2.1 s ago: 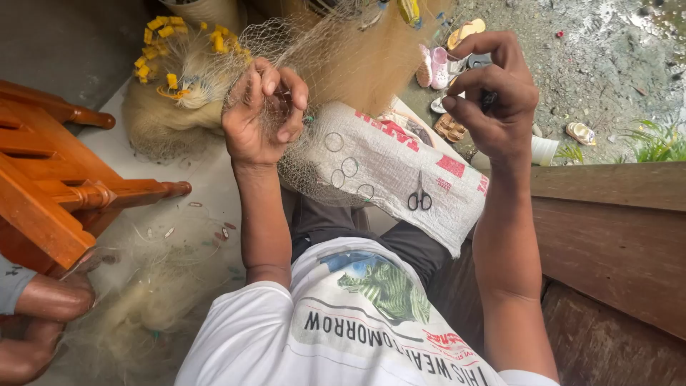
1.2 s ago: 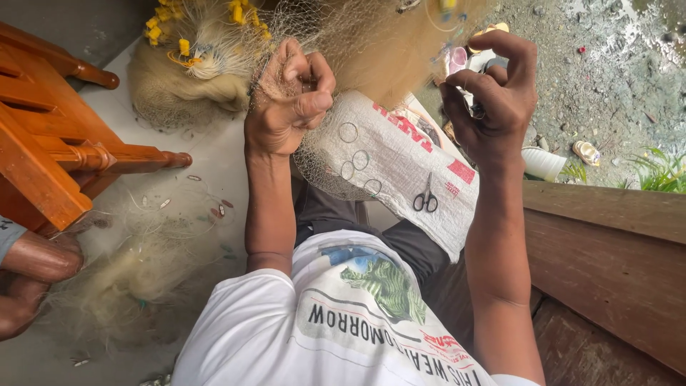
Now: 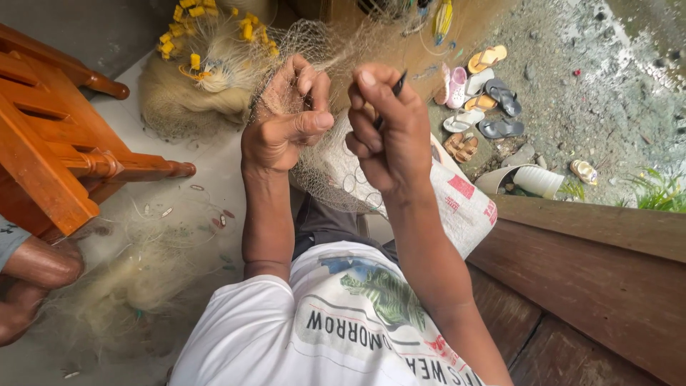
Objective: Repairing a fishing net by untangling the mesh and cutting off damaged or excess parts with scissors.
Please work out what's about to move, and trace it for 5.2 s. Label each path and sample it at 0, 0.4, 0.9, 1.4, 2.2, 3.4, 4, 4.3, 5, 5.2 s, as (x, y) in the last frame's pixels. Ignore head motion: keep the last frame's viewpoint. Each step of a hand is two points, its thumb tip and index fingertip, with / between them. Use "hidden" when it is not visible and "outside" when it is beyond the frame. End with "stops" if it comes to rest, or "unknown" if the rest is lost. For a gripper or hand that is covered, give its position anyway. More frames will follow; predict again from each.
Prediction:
fine mesh fishing net: (311, 64) (324, 74) (313, 61) (309, 50) (307, 27) (313, 58) (309, 56) stops
small black pointed tool: (391, 99) (415, 116) (396, 104) (397, 101) (374, 84) (436, 87) (431, 96) (429, 98) (416, 101) (416, 102)
left hand: (329, 116)/(302, 90) (337, 109)/(356, 97) (327, 87)/(326, 78) (339, 80)/(315, 77) (337, 56)/(286, 72) (370, 79)/(337, 83) (360, 76)/(318, 77) stops
right hand: (364, 77)/(364, 82) (388, 93)/(389, 93) (375, 84)/(370, 86) (375, 77)/(373, 82) (364, 64)/(352, 35) (391, 74)/(417, 66) (394, 86)/(408, 75) (394, 91)/(401, 76) (390, 88)/(391, 90) (393, 87)/(394, 94)

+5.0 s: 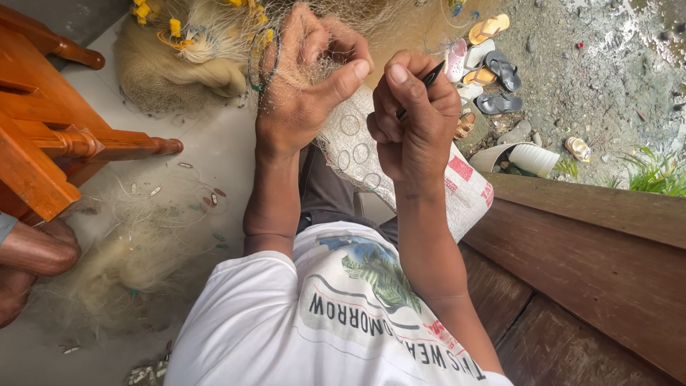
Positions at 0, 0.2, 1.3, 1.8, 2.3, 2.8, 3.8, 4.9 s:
fine mesh fishing net: (305, 38) (301, 38) (359, 42) (334, 19) (326, 36) (313, 38) (323, 77) (303, 5)
small black pointed tool: (423, 86) (423, 87) (469, 75) (463, 78) (433, 88) (432, 87) (399, 189) (425, 188)
left hand: (363, 60)/(314, 59) (364, 62)/(317, 60) (394, 68)/(401, 104) (395, 30)/(419, 40) (383, 30)/(394, 33) (374, 32)/(367, 35) (332, 46)/(314, 66) (362, 28)/(357, 38)
right hand: (395, 70)/(395, 73) (397, 70)/(398, 77) (435, 63)/(433, 70) (427, 63)/(427, 69) (402, 70)/(402, 69) (400, 66)/(403, 68) (414, 197)/(414, 183) (421, 199)/(426, 194)

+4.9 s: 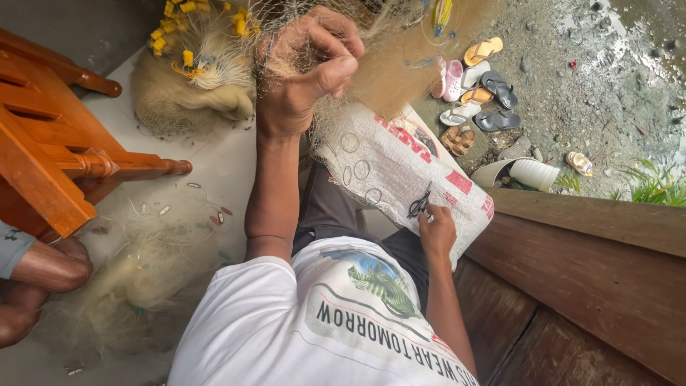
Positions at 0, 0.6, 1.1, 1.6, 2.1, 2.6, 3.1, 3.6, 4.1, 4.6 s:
fine mesh fishing net: (300, 43) (304, 41) (334, 57) (340, 88) (336, 70) (314, 51) (315, 55) (315, 52) (315, 53) (314, 59)
black-handled scissors: (421, 202) (421, 202) (421, 202) (421, 202) (421, 202) (429, 196) (426, 96) (417, 89) stops
small black pointed tool: (424, 203) (425, 200) (427, 210) (460, 217) (450, 221) stops
left hand: (351, 60)/(347, 69) (365, 68)/(358, 72) (373, 70)/(366, 72) (334, 59)/(322, 44) (353, 57)/(337, 38) (369, 59)/(364, 58) (382, 82)/(376, 82) (383, 78)/(377, 80) (380, 80)/(375, 78) (383, 84)/(375, 84)
right hand: (421, 213)/(425, 208) (422, 213)/(431, 204) (420, 213)/(425, 216) (460, 227)/(463, 221) (416, 208)/(423, 210) (422, 205)/(437, 193) (429, 111)/(445, 83) (420, 105)/(437, 78) (415, 103)/(432, 79) (414, 105)/(431, 83)

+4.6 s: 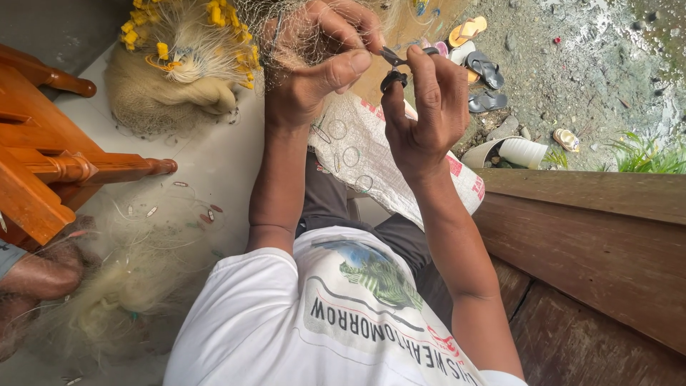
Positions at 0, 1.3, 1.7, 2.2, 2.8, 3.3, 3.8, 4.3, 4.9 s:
fine mesh fishing net: (289, 32) (299, 41) (298, 45) (292, 44) (286, 34) (295, 31) (309, 55) (316, 47) (313, 54)
black-handled scissors: (399, 64) (391, 72) (390, 74) (403, 97) (404, 106) (409, 49) (414, 72) (405, 81) (426, 92)
left hand: (365, 56)/(357, 58) (368, 59)/(375, 57) (370, 62)/(376, 58) (355, 41)/(341, 72) (324, 29)/(331, 38) (340, 37)/(344, 52) (350, 42)/(372, 37) (372, 39)/(344, 58) (358, 61)/(385, 68)
right hand: (400, 79)/(416, 54) (386, 88)/(404, 61) (385, 90)/(402, 63) (390, 95)/(411, 77) (386, 113)/(406, 83) (369, 54)/(418, 18) (384, 72)/(427, 56) (388, 76)/(424, 66) (396, 90)/(440, 75)

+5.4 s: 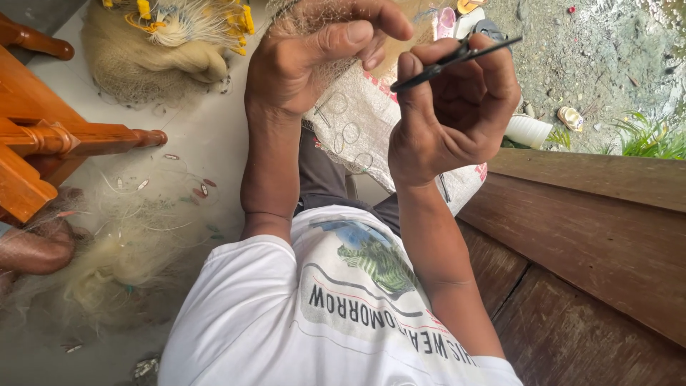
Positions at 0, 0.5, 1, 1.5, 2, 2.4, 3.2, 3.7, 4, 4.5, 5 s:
fine mesh fishing net: (305, 21) (308, 23) (301, 13) (300, 9) (298, 7) (305, 15) (299, 16) (300, 21) (302, 22) (301, 19) (297, 16)
black-handled scissors: (450, 61) (430, 74) (400, 121) (390, 128) (410, 124) (399, 126) (421, 86) (418, 86) (415, 84) (415, 83) (429, 98)
left hand: (361, 29)/(406, 34) (358, 38)/(393, 32) (375, 10)/(348, 36) (368, 24)/(371, 17) outside/(348, 25) (376, 20)/(376, 22) (371, 31)/(378, 9) (371, 44)/(378, 16) (373, 47)/(378, 18) (372, 47)/(376, 19) (366, 30)/(366, 8)
right hand: (409, 55)/(479, 45) (394, 70)/(458, 56) (387, 142)/(409, 110) (378, 150)/(389, 117) (404, 142)/(403, 103) (401, 150)/(395, 113) (438, 104)/(412, 75) (427, 107)/(409, 71) (436, 106)/(407, 67) (418, 107)/(406, 72) (440, 123)/(416, 87)

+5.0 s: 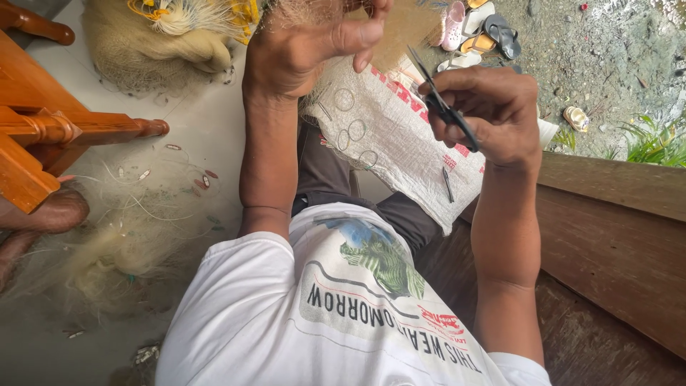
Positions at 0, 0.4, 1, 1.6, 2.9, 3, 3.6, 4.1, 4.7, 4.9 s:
black-handled scissors: (438, 102) (420, 96) (424, 94) (417, 86) (402, 76) stops
left hand: (377, 31)/(378, 7) (382, 26)/(382, 18) (380, 17)/(376, 12) (383, 31)/(373, 38) (375, 39)/(365, 24) (376, 40)/(366, 26) (381, 46)/(384, 22) stops
right hand: (449, 129)/(425, 90) (438, 122)/(417, 81) (442, 120)/(416, 82) (416, 109)/(410, 69) (406, 105)/(396, 59) (408, 105)/(397, 61) (415, 106)/(408, 64) (413, 108)/(405, 63) (408, 107)/(401, 69) (412, 100)/(404, 68)

